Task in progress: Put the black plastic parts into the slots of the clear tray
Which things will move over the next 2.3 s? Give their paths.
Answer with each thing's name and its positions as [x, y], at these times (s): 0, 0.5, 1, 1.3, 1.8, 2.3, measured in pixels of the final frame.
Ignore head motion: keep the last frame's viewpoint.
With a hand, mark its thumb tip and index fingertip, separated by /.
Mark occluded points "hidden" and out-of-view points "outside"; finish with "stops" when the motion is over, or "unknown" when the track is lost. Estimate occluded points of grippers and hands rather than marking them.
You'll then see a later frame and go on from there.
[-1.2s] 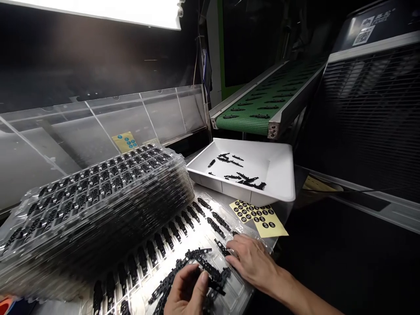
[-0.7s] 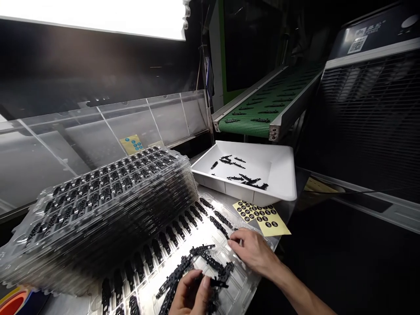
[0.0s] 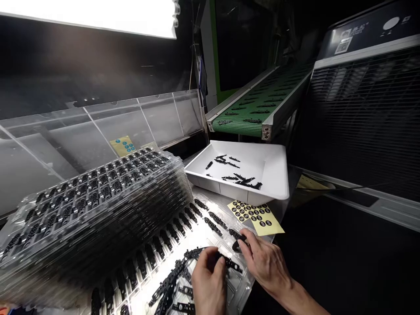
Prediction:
black plastic part: hidden hidden [201, 249] [201, 258] [185, 254] [186, 260]
left hand: [221, 254]/[218, 250] [223, 253]/[226, 249] [200, 260]/[204, 246] [199, 258]/[206, 252] [187, 248]/[186, 249] [187, 255]/[187, 256]
right hand: [242, 241]/[240, 232] [243, 248]/[241, 252] [229, 262]/[228, 262] [222, 273]/[223, 273] [205, 220]/[220, 226] [187, 214]/[206, 220]

